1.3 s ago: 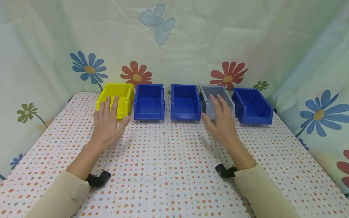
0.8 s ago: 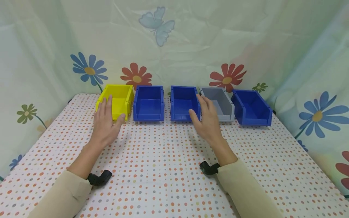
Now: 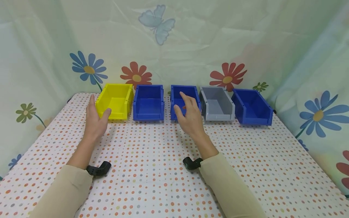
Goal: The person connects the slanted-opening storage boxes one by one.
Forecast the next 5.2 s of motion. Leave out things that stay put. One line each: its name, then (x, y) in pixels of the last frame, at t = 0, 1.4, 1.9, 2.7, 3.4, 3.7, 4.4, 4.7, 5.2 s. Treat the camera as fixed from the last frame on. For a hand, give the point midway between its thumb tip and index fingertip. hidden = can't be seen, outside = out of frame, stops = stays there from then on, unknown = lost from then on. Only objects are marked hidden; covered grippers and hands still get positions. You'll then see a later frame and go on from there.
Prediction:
blue storage bin: (149, 103) (149, 103) (148, 102) (147, 101) (147, 95) (145, 95) stops
left hand: (107, 101) (111, 106) (111, 106) (111, 106) (112, 106) stops
right hand: (185, 99) (166, 100) (167, 100) (168, 102) (169, 98) (167, 98) (166, 96) (164, 93) (163, 90)

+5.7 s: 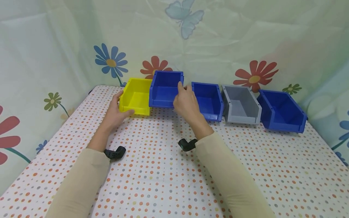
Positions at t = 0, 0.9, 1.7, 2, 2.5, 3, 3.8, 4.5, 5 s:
blue storage bin: (166, 90) (167, 90) (172, 90) (172, 90) (172, 91) (172, 91) (172, 96) (171, 98) (171, 99)
right hand: (186, 88) (166, 88) (160, 91) (160, 92) (160, 93) (159, 94) (159, 98) (160, 101) (160, 102)

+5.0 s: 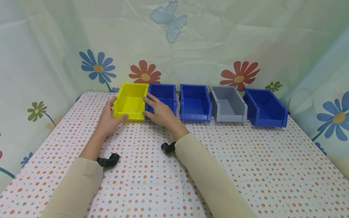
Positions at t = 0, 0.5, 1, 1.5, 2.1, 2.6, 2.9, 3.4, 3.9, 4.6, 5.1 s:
right hand: (150, 105) (150, 105) (152, 100) (156, 99) (168, 99) (182, 98) (190, 98) (204, 97) (209, 98) (215, 102) (218, 100)

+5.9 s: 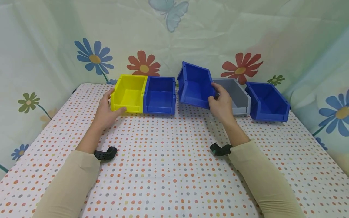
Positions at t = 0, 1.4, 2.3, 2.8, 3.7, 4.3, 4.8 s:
right hand: (220, 90) (215, 88) (202, 84) (190, 88) (183, 91) (182, 92) (182, 94)

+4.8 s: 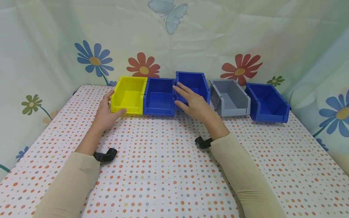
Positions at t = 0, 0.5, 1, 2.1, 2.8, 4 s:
blue storage bin: (193, 90) (192, 92) (192, 93) (190, 98) stops
right hand: (182, 95) (182, 97) (182, 98) (182, 102) (184, 95) (215, 91)

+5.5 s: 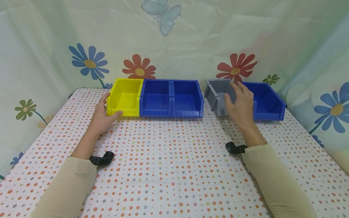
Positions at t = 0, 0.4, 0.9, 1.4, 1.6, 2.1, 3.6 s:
gray storage bin: (225, 97) (225, 97) (225, 98) (223, 98) (222, 98) (224, 96) (222, 89)
right hand: (236, 88) (241, 90) (242, 92) (247, 95) (246, 96) (248, 95) (249, 89)

